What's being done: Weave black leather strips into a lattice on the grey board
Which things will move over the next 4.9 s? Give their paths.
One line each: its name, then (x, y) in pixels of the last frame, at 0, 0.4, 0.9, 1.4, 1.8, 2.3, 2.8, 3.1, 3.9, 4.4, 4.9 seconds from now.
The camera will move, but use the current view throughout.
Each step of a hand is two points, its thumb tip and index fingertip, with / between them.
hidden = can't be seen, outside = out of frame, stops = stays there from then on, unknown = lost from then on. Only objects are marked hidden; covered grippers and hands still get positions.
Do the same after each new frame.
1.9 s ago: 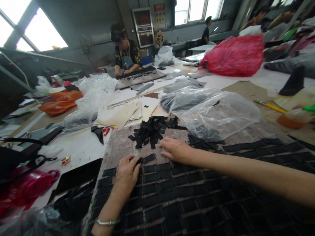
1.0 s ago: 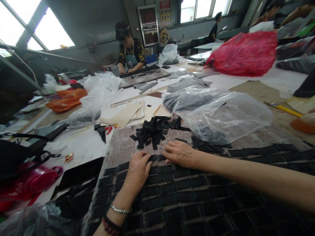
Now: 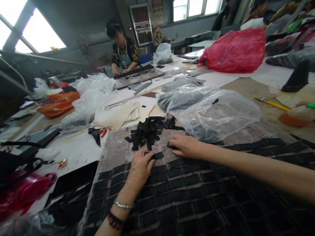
short black leather strip: (171, 146) (169, 154) (185, 151) (183, 151) (176, 152) (185, 150) (185, 150) (185, 150) (185, 150) hidden hidden
short black leather strip: hidden hidden hidden hidden hidden (189, 140) (197, 141) (198, 146) (196, 151) (195, 151) hidden
left hand: (152, 159)/(154, 153) (151, 160)/(154, 155) (156, 160)/(159, 153) (166, 156)/(168, 151) (166, 156)/(168, 152) (174, 154)/(177, 149) (176, 153)/(180, 149) (176, 153)/(181, 150) (177, 155)/(182, 152) (183, 154)/(187, 150) (198, 153)/(202, 149)
right hand: (175, 151)/(173, 147) (173, 156)/(168, 155) (188, 152)/(184, 148) (185, 149)/(185, 151) (184, 149)/(180, 148) (200, 154)/(195, 150) (202, 141)/(199, 139) (202, 145)/(199, 144) (192, 147)/(191, 144) (205, 138)/(201, 141) (210, 143)/(209, 142)

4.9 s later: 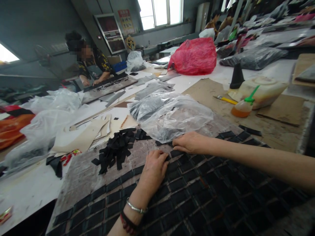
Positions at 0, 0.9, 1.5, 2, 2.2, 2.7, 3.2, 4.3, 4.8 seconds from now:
short black leather strip: hidden (187, 135) (176, 152) (176, 154) (176, 154) (176, 154) hidden hidden hidden
short black leather strip: hidden hidden hidden hidden (167, 139) (167, 138) (182, 150) hidden hidden
left hand: (166, 161)/(169, 156) (174, 157)/(179, 154) (166, 157)/(169, 151) (163, 161)/(166, 156) (164, 161)/(166, 155) (171, 161)/(175, 156) (172, 161)/(175, 156) unknown
right hand: (175, 148)/(176, 147) (185, 134)/(180, 133) (182, 153)/(180, 151) (178, 150)/(178, 149) (173, 142)/(171, 139) (171, 140)/(170, 140) (184, 149)/(184, 147) unknown

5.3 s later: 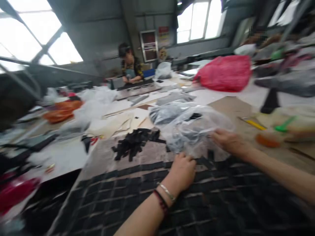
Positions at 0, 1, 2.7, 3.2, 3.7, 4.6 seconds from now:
short black leather strip: (211, 156) (208, 150) hidden hidden hidden hidden
left hand: (200, 170)/(199, 168) (198, 169)/(201, 166) outside unknown
right hand: (213, 139)/(214, 140) (214, 153)/(211, 149) unknown

